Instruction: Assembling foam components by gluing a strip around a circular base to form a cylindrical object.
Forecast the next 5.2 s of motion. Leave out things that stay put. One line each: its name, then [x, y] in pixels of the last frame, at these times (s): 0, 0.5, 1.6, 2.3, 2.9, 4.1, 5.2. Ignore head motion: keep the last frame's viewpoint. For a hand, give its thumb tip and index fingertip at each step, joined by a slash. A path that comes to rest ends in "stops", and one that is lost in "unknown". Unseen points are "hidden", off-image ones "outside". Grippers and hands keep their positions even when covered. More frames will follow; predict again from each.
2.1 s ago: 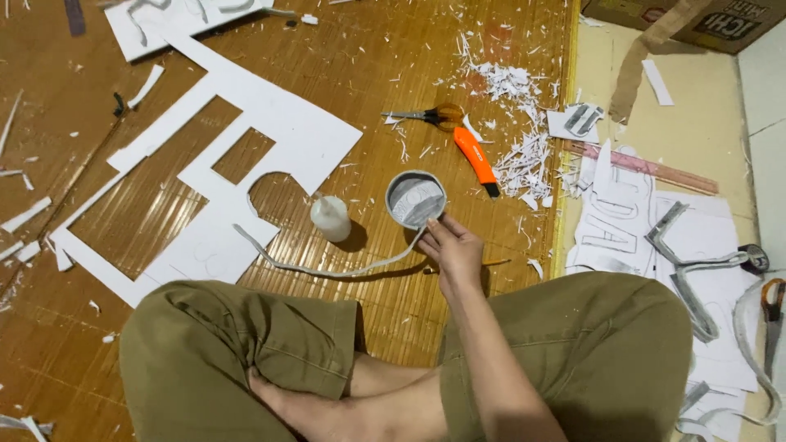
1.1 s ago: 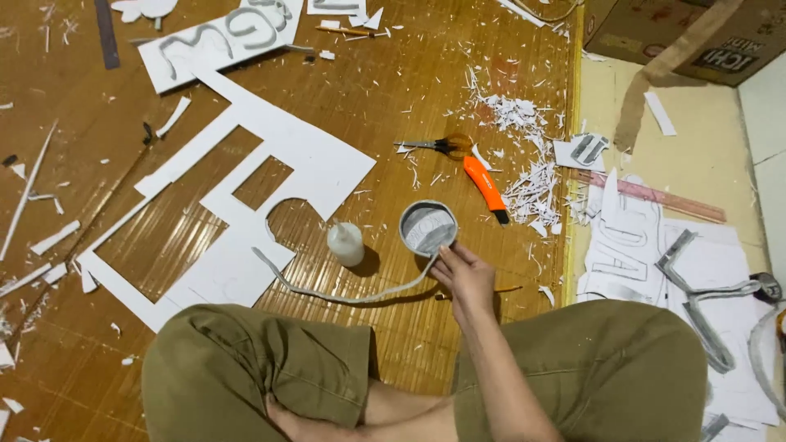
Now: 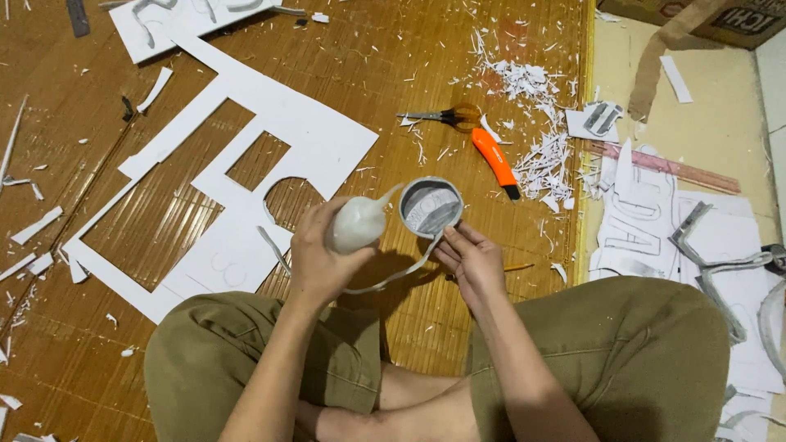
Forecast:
round gray foam piece with attached strip: [431, 207] [430, 210] [424, 212] [429, 206] [433, 199] [403, 219] [472, 204]
translucent white glue bottle: [356, 225] [381, 236] [391, 239] [363, 225] [347, 222] [355, 225] [355, 225]
left hand: [374, 250]/[353, 201] [368, 261]/[379, 214] [369, 259]/[384, 218] [364, 254]/[357, 203] [371, 239]/[334, 207] [432, 254]/[424, 242] [469, 272]/[463, 246]
right hand: [447, 228]/[453, 222] [445, 231]/[447, 225] [440, 233]/[443, 227] [445, 229]/[446, 222] [451, 223]/[456, 210] [432, 247]/[441, 225] [490, 230]/[496, 208]

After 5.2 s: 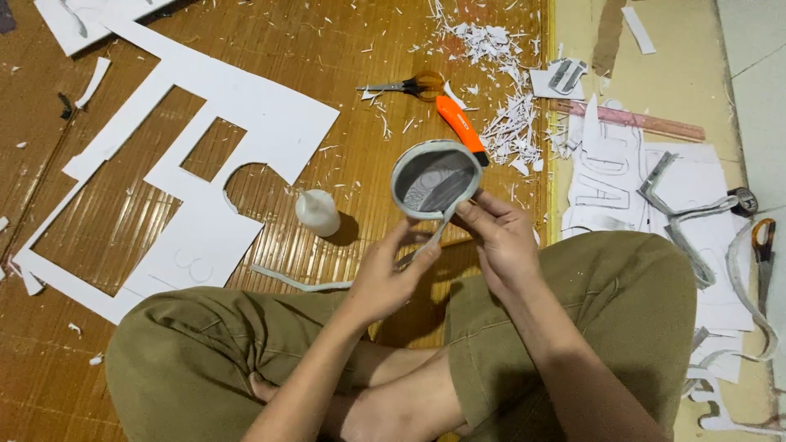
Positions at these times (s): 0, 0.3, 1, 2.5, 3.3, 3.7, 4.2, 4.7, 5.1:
round gray foam piece with attached strip: [436, 179] [414, 190] [415, 192] [406, 238] [395, 211] [413, 204] [418, 198] stops
left hand: [436, 249]/[430, 223] [415, 225]/[412, 261] [418, 244]/[412, 221] [386, 271]/[394, 255] [388, 255]/[390, 240] [399, 248]/[406, 237] [407, 244]/[400, 197] [378, 229]/[376, 234] [395, 237]/[397, 254]
right hand: [456, 204]/[461, 182] [439, 215]/[447, 189] [432, 219]/[436, 212] [417, 264]/[409, 249] [435, 204]/[446, 169] [430, 223]/[425, 212] [431, 216]/[427, 209] [431, 215]/[437, 198] [433, 214]/[436, 201]

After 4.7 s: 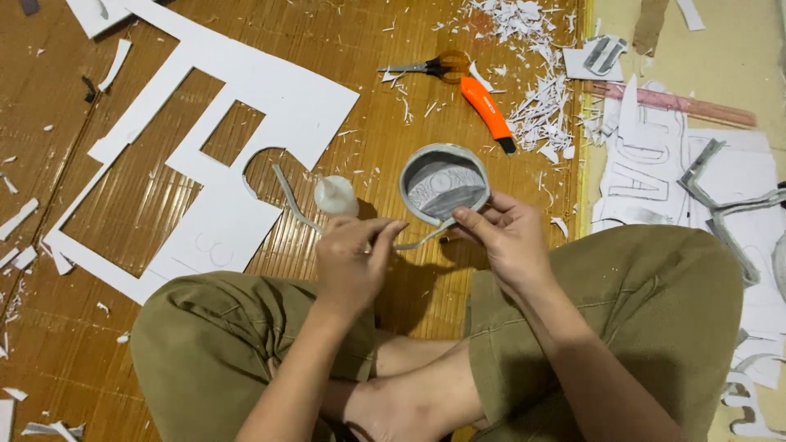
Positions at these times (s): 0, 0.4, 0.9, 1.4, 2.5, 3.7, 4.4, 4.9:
round gray foam piece with attached strip: [445, 184] [445, 188] [428, 201] [415, 217] [401, 200] [425, 170] [405, 186] [415, 182]
left hand: [400, 225]/[398, 229] [418, 234]/[419, 251] [410, 251]/[409, 253] [413, 247]/[409, 244] [423, 237]/[415, 233] [433, 230]/[419, 204] [427, 225]/[428, 216] [421, 219]/[434, 214]
right hand: [456, 211]/[462, 193] [458, 211]/[461, 197] [444, 227]/[447, 207] [436, 242]/[432, 212] [422, 240]/[422, 221] [447, 198]/[445, 197] [433, 204]/[432, 208] [438, 207]/[435, 208]

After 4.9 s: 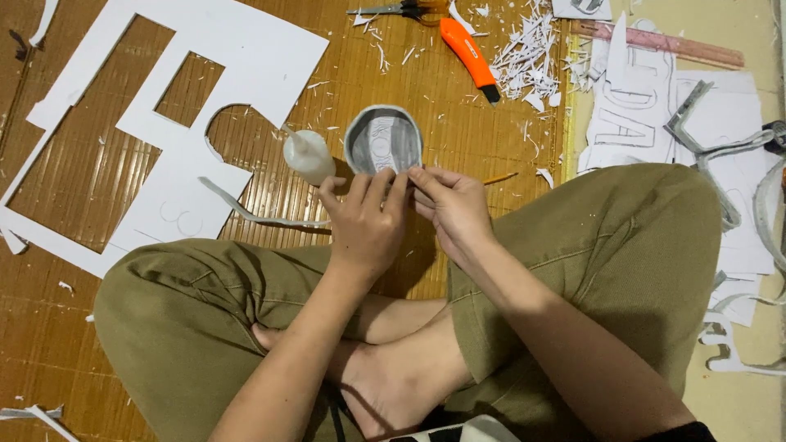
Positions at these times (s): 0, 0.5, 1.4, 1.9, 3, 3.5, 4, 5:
left hand: [392, 183]/[405, 176] [395, 181]/[408, 167] [402, 178]/[399, 199] [397, 184]/[394, 167] [381, 180]/[394, 176] [390, 185]/[392, 179] [386, 186]/[389, 177] [388, 191]/[394, 183]
right hand: [409, 168]/[407, 171] [406, 159]/[403, 164] [400, 171]/[396, 167] [414, 162]/[410, 161] [408, 173]/[414, 169] [388, 177]/[397, 177] [410, 169]/[412, 170] [412, 175]/[414, 179]

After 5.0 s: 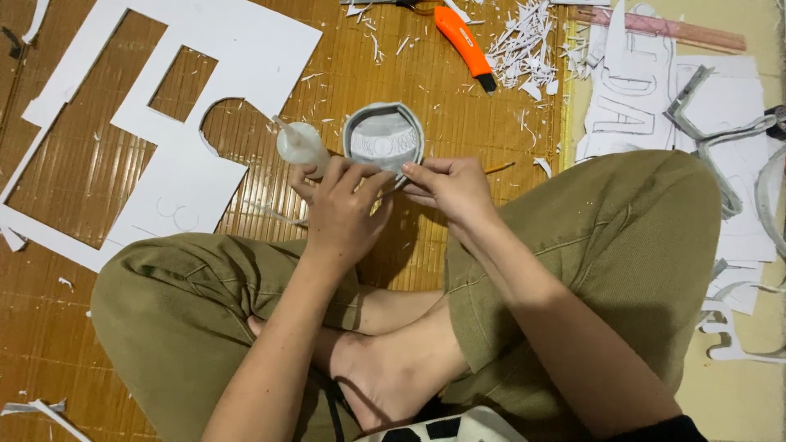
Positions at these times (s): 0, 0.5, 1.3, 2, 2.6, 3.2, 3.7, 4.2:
round gray foam piece with attached strip: [383, 141] [377, 150] [372, 152] [382, 200] [392, 220] [401, 196] [406, 194] [408, 195]
left hand: [383, 186]/[389, 177] [388, 190]/[392, 185] [379, 195]/[383, 185] [364, 239]/[371, 225] [379, 251]/[386, 239] [400, 223]/[406, 205] [412, 212]/[414, 197] [412, 224]/[412, 204]
right hand: [408, 168]/[410, 172] [396, 178]/[404, 174] [405, 156]/[417, 153] [429, 171]/[417, 177] [391, 175]/[415, 225] [414, 148]/[436, 211] [429, 141]/[438, 205] [425, 152]/[443, 212]

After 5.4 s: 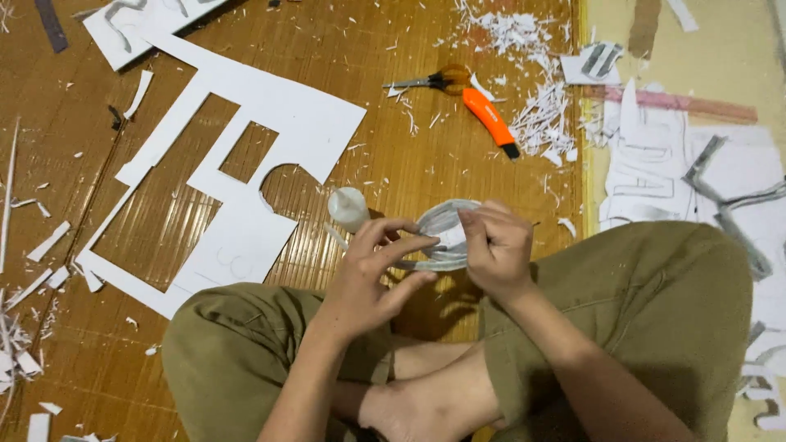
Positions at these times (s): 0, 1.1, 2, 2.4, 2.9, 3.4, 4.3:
round gray foam piece with attached strip: [450, 235] [439, 224] [484, 200] [459, 212] [462, 210] [470, 206] [462, 211]
translucent white glue bottle: [349, 209] [349, 209] [349, 209] [342, 215] [402, 236] [407, 240] [418, 230]
left hand: [433, 275]/[433, 243] [445, 268]/[447, 257] [337, 240]/[279, 184] [365, 234]/[335, 200] [399, 267]/[394, 202] [395, 276]/[399, 209] [398, 253]/[404, 211]
right hand: [462, 201]/[472, 255] [472, 220]/[459, 256] [580, 155]/[561, 185] [509, 173]/[494, 190] [518, 171]/[505, 198] [531, 171]/[518, 205] [512, 172]/[499, 201]

